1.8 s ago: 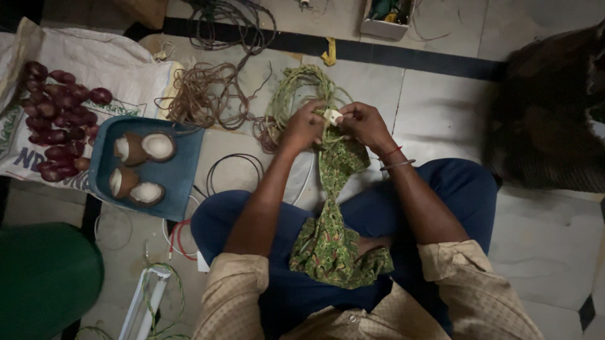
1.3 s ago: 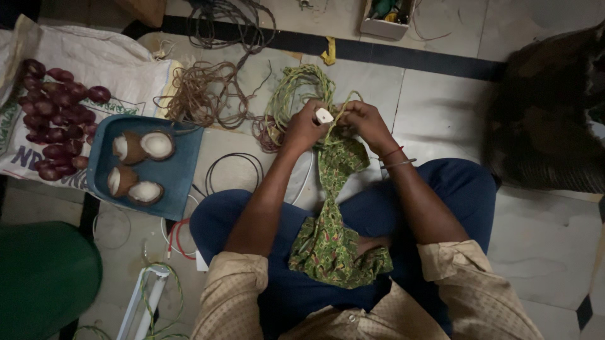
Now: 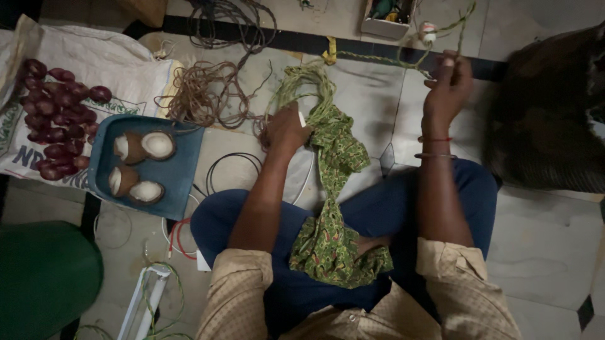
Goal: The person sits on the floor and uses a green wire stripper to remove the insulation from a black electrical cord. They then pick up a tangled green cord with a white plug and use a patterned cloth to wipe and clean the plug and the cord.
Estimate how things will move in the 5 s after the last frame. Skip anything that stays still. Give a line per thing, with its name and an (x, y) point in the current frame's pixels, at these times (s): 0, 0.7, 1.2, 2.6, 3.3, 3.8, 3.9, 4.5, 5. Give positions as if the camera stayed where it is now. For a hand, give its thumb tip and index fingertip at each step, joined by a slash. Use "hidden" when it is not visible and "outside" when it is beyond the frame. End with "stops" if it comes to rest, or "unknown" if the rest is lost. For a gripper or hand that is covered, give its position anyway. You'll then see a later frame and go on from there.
green twisted cord with white plug: (307, 87) (285, 93) (284, 91) (298, 81) (317, 83) (337, 111) (337, 109) (307, 99) (311, 90)
left hand: (311, 128)/(294, 106) (323, 117)/(318, 96) (311, 121)/(302, 108) (264, 73)/(270, 70) (303, 87)/(303, 79) (320, 98)/(342, 102) (319, 97)/(341, 102) (283, 80)/(288, 65) (301, 96)/(307, 76)
right hand: (448, 61)/(445, 54) (395, 76)/(390, 81) (401, 78)/(399, 79) (344, 110)/(356, 76) (368, 88)/(373, 78) (345, 107)/(345, 96) (351, 99)/(349, 97) (349, 112)/(339, 100) (332, 110)/(333, 106)

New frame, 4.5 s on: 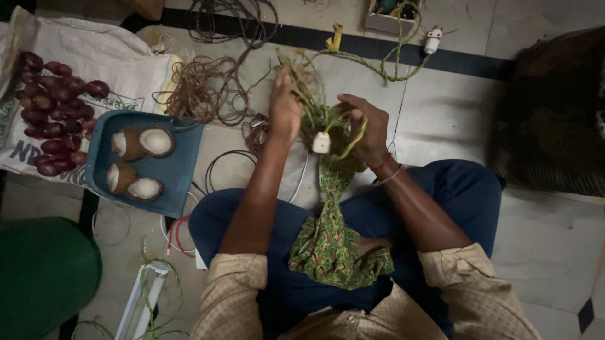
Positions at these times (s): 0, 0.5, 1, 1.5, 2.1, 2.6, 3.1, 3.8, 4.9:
green twisted cord with white plug: (310, 96) (314, 88) (326, 86) (309, 87) (304, 83) (289, 77) (286, 79) (271, 81) (303, 88)
left hand: (286, 77)/(291, 62) (304, 93)/(310, 74) (309, 98)/(312, 74) (277, 81)/(276, 64) (267, 78)/(263, 60) (253, 69)/(250, 59) (237, 71)/(244, 57) (207, 68)/(214, 61) (332, 133)/(335, 123)
right hand: (353, 109)/(343, 98) (335, 108)/(336, 104) (338, 113)/(337, 113) (350, 103)/(355, 93) (384, 99)/(377, 88) (382, 93)/(376, 79) (322, 143)/(328, 107) (359, 95)/(363, 95) (347, 161)/(344, 150)

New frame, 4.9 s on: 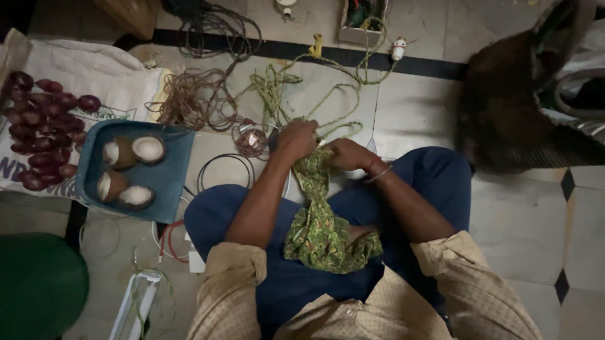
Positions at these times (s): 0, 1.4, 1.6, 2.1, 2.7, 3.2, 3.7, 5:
green twisted cord with white plug: (282, 94) (225, 94) (224, 96) (225, 98) (229, 94) (221, 96) stops
green patterned cloth: (319, 206) (332, 199) (330, 201) (328, 204) (323, 187) (322, 192) stops
left hand: (311, 137)/(314, 128) (307, 123)/(301, 102) (315, 136)/(309, 120) (311, 127)/(311, 123) (303, 110)/(307, 107) (321, 122)/(325, 121) (318, 120)/(326, 120) (319, 130)/(317, 113)
right hand: (328, 163)/(324, 154) (350, 136)/(352, 122) (338, 152)/(337, 134) (331, 164)/(331, 158) (364, 112)/(357, 106) (331, 129)/(332, 116) (323, 135)/(318, 122) (336, 119)/(327, 108)

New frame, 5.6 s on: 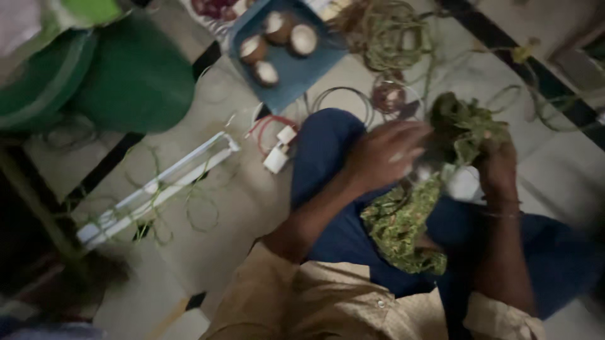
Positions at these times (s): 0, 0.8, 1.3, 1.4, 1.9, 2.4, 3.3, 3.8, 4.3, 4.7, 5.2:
green twisted cord with white plug: (397, 40) (390, 38) (394, 32) (393, 33) (401, 27) (396, 25) (397, 29) (402, 30) (399, 31) (403, 34) (402, 29)
bunch of chargers with red and white cables: (279, 146) (278, 126) (296, 84) (306, 67) (340, 19) (335, 42) (334, 44) (335, 52) (329, 41) (336, 42) (349, 45)
left hand: (413, 155)/(420, 133) (291, 138)/(280, 125) (306, 93)/(292, 77) (316, 77)/(302, 61) (344, 31)/(337, 12) (332, 65)/(335, 43) (339, 66)/(333, 25) (334, 77)/(335, 36) (325, 56)/(332, 38) (331, 61)/(337, 35) (468, 115)/(458, 115)
right hand: (487, 136)/(482, 129) (482, 130)/(478, 125) (481, 131)/(476, 125) (481, 130)/(475, 132) (480, 133)/(478, 128) (477, 133)/(480, 126) (477, 133)/(478, 126) (476, 132)/(478, 126) (475, 132)/(476, 127) (469, 135)/(476, 122) (468, 140)/(468, 130)

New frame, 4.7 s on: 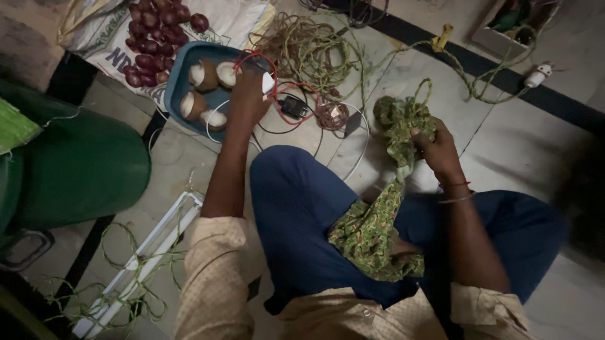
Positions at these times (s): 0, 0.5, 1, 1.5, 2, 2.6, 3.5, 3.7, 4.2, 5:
green twisted cord with white plug: (326, 59) (323, 54) (332, 55) (330, 56) (335, 55) (338, 58) (335, 55) (338, 54) (341, 62) (335, 59)
green patterned cloth: (390, 196) (390, 195) (404, 192) (405, 193) (396, 196) (390, 207) (390, 207) (390, 207) (390, 207) (403, 193)
left hand: (270, 99)/(266, 75) (408, 114)/(400, 115) (367, 85)/(378, 87) (369, 80)/(383, 83) (380, 82)/(391, 100) (424, 120)/(428, 145) (415, 115)/(406, 106) (434, 129)/(419, 121) (404, 112)/(404, 106) (403, 108)/(407, 105)
right hand: (414, 131)/(417, 118) (415, 136)/(412, 127) (454, 123)/(458, 119) (455, 125)/(474, 106) (441, 126)/(432, 110) (401, 147)/(406, 131) (420, 122)/(431, 141) (417, 125)/(433, 129) (408, 138)/(430, 111) (434, 123)/(450, 107)

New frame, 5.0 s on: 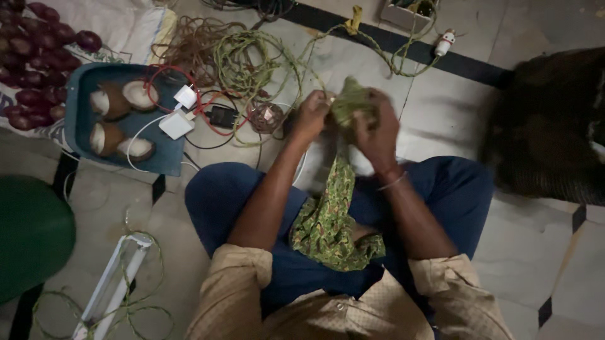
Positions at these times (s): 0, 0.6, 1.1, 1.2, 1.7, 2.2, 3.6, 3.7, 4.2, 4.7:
left hand: (330, 102)/(333, 98) (342, 109)/(348, 108) (335, 112)/(336, 108) (335, 112)/(337, 107) (338, 106)/(346, 109) (326, 99)/(334, 101) (319, 89)/(329, 90) (319, 89)/(330, 91) (336, 97)/(344, 97) (323, 87)/(335, 86)
right hand: (356, 114)/(366, 96) (372, 100)/(378, 93) (337, 126)/(344, 98) (338, 125)/(345, 100) (344, 114)/(351, 112) (362, 106)/(378, 100) (338, 133)/(340, 121) (345, 127)/(348, 116) (344, 119)/(348, 107) (351, 119)/(358, 110)

